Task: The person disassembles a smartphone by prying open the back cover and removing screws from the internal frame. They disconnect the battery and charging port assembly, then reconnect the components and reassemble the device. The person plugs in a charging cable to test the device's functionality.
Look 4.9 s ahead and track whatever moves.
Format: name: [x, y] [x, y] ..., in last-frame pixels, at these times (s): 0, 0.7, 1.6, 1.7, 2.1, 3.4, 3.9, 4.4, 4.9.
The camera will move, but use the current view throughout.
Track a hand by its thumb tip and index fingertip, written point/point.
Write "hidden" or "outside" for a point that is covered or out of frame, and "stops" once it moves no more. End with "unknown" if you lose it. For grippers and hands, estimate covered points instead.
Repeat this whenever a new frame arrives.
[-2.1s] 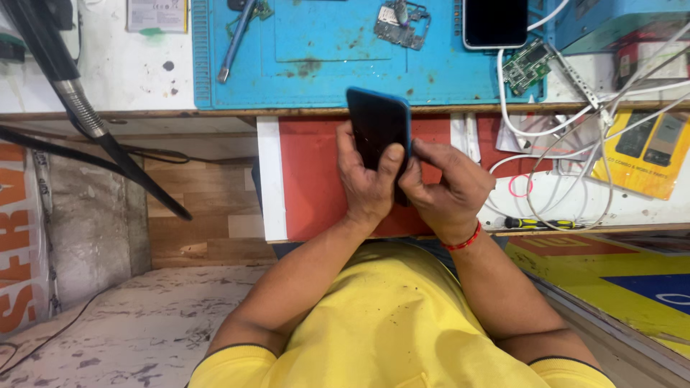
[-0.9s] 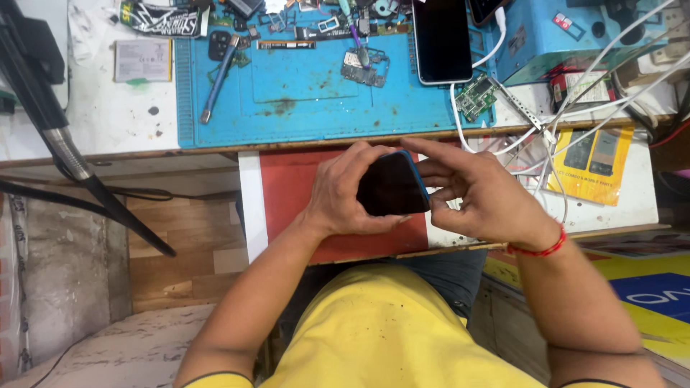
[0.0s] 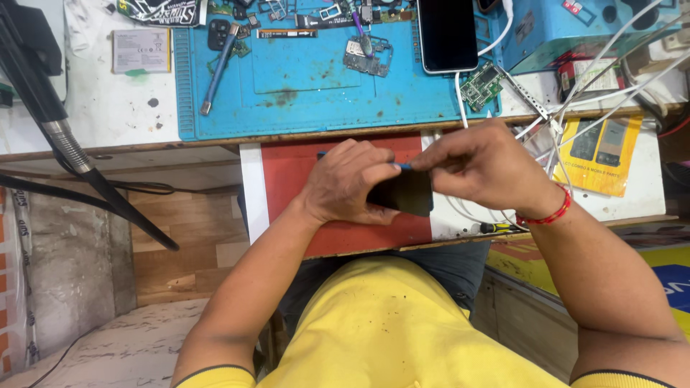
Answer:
smartphone with black screen: [390, 188] [366, 165] [368, 167] [369, 165] [366, 177] [377, 185] [372, 199] [376, 203] [370, 211]
blue phone back cover: [399, 167] [367, 162] [370, 165] [371, 163] [368, 177] [379, 183] [374, 213] [378, 214] [376, 237]
left hand: [396, 206]/[397, 163] [371, 173]/[337, 137] [372, 178]/[340, 145] [372, 177]/[339, 145] [367, 187]/[340, 151] [393, 209]/[399, 160] [352, 208]/[383, 190] [359, 211]/[386, 196] [361, 238]/[385, 217]
right hand: [433, 175]/[419, 164] [426, 182]/[416, 175] [423, 179]/[415, 175] [421, 179]/[414, 172] [414, 178]/[398, 169] [395, 208]/[411, 172] [383, 210]/[398, 199] [388, 213]/[404, 202] [392, 224]/[398, 227]

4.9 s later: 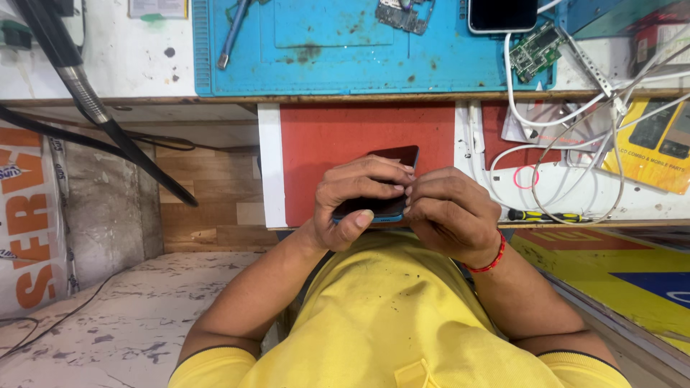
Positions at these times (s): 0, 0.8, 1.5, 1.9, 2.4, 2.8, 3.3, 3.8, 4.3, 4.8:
smartphone with black screen: [383, 189] [389, 181] [369, 136] [359, 122] [353, 120] [349, 122] [358, 128] [371, 125] [385, 139] [358, 124]
blue phone back cover: [386, 218] [405, 178] [372, 135] [367, 113] [370, 113] [370, 116] [382, 120] [400, 125] [410, 140] [362, 123]
left hand: [369, 218]/[399, 197] [398, 249]/[404, 187] [381, 150]/[356, 107] [386, 133]/[342, 99] [399, 138]/[339, 98] [403, 140]/[339, 102] [399, 132]/[343, 93] [393, 132]/[362, 100] [410, 178]/[365, 90] [377, 142]/[334, 84]
right hand: [406, 204]/[412, 209] [425, 229]/[420, 179] [424, 179]/[430, 152] [448, 172]/[446, 159] [444, 173]/[441, 162] [443, 174]/[441, 164] [419, 179]/[420, 151] [403, 155]/[405, 122] [412, 147]/[413, 113] [406, 190]/[396, 159]

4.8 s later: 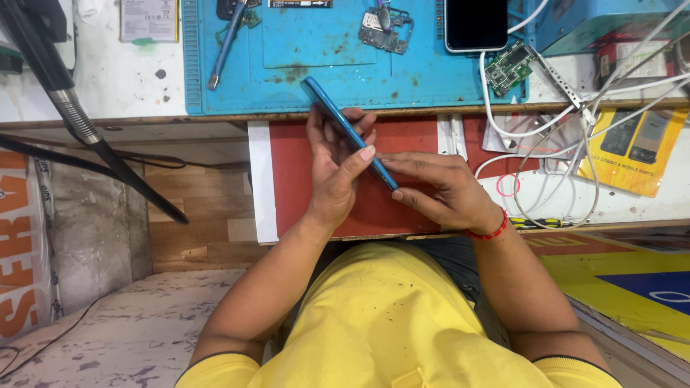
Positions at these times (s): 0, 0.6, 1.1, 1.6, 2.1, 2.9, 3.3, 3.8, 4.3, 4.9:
smartphone with black screen: [349, 134] [381, 119] [383, 119] [384, 121] [378, 125] [413, 149] [413, 141] [410, 136] [408, 134] [408, 151]
blue phone back cover: [353, 133] [387, 119] [392, 118] [405, 121] [387, 123] [434, 131] [430, 109] [426, 104] [422, 96] [437, 131]
left hand: [368, 150]/[324, 96] [405, 151]/[358, 85] [413, 149]/[345, 84] [410, 159]/[343, 88] [411, 174]/[343, 96] [398, 186]/[389, 103] [402, 186]/[383, 96] [406, 184]/[376, 93] [409, 183]/[375, 93] [387, 191]/[389, 105]
right hand: [398, 196]/[387, 166] [427, 188]/[421, 154] [432, 184]/[420, 142] [423, 183]/[420, 125] [413, 186]/[403, 138] [466, 157]/[448, 130] [456, 144]/[453, 120] [437, 140]/[447, 107] [431, 137]/[440, 101] [462, 150]/[457, 136]

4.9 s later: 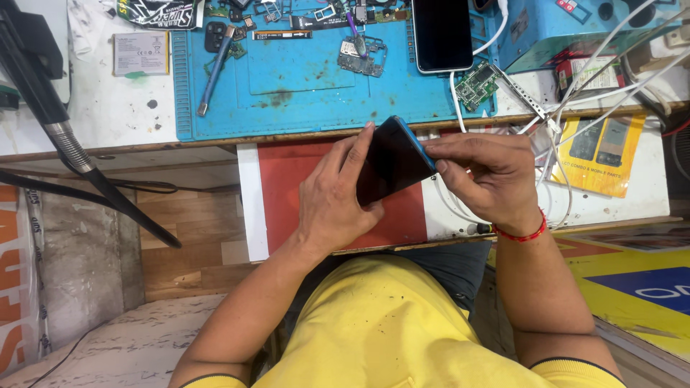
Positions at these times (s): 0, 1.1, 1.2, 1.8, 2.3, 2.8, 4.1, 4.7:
smartphone with black screen: [390, 164] [390, 172] [390, 170] [366, 170] [368, 176] [360, 172] [373, 195] [377, 183]
blue phone back cover: [415, 143] [424, 160] [424, 159] [389, 178] [406, 183] [414, 181] [330, 88] [329, 102]
left hand: [375, 202]/[369, 123] [371, 209]/[380, 132] [368, 211]/[375, 131] [355, 216]/[383, 156] [349, 214]/[374, 168] [356, 200]/[373, 172] [357, 211]/[383, 195] [370, 194]/[374, 177]
right hand: [440, 160]/[433, 147] [443, 179]/[428, 133] [436, 171]/[417, 130] [402, 129]/[389, 103] [427, 135]/[413, 114] [423, 169]/[436, 123] [306, 67]/[297, 49] [476, 93]/[480, 82]

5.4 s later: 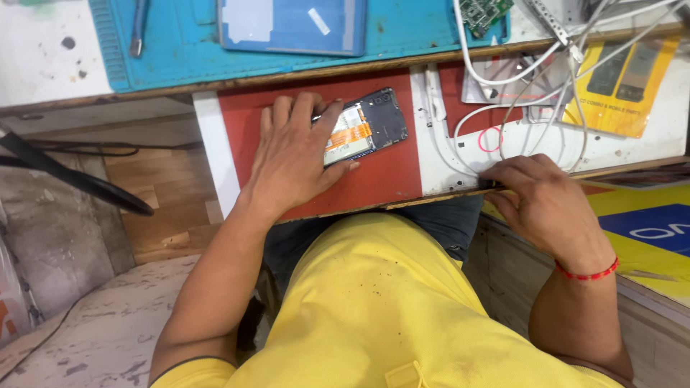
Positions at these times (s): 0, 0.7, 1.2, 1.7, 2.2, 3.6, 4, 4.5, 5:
smartphone with black screen: [350, 129] [330, 132] [329, 132] [328, 130] [329, 130] [329, 122] [335, 121] [341, 121] [341, 121]
yellow and black screwdriver: [496, 183] [393, 140] [370, 122] [374, 124] [371, 119] [356, 100] [362, 106] [447, 100] [446, 125]
left hand: [352, 167]/[337, 101] [328, 182]/[300, 132] [319, 187]/[292, 140] [320, 186]/[293, 140] [319, 185]/[292, 138] [318, 180]/[288, 130] [368, 142]/[366, 125] [369, 132]/[367, 131] [295, 26]/[293, 22]
right hand: [489, 199]/[487, 178] [428, 129]/[454, 114] [407, 120]/[412, 111] [410, 124]/[417, 119] [391, 125]/[409, 109] [391, 113]/[395, 93] [394, 117]/[398, 99] [453, 114]/[472, 100] [453, 136]/[474, 129]

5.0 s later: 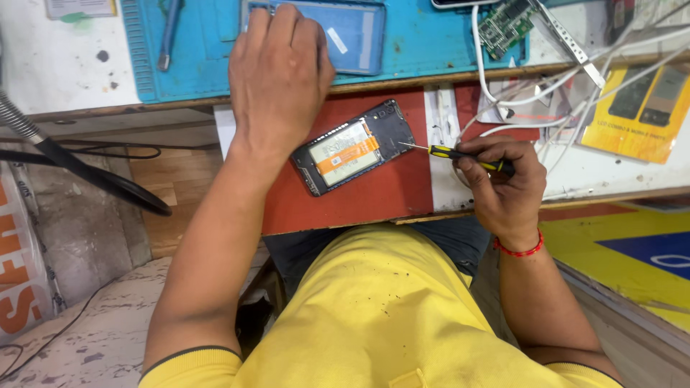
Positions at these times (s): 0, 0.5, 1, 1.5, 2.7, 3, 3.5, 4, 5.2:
smartphone with black screen: [353, 148] [353, 140] [351, 142] [348, 152] [341, 170] [345, 167] [343, 164] [345, 165] [343, 175]
yellow and black screwdriver: [458, 155] [417, 127] [411, 122] [400, 127] [380, 128] [389, 129] [381, 130] [383, 120] hidden
left hand: [316, 53]/[314, 49] [364, 155]/[342, 110] [365, 174]/[336, 123] [366, 178]/[336, 131] [357, 192]/[335, 140] stops
right hand: [467, 160]/[487, 155] [418, 130]/[428, 124] [415, 125]/[423, 118] [406, 131]/[402, 123] [383, 121]/[389, 118] [388, 124]/[395, 118] [383, 125]/[384, 117] [385, 115]/[392, 108] unknown

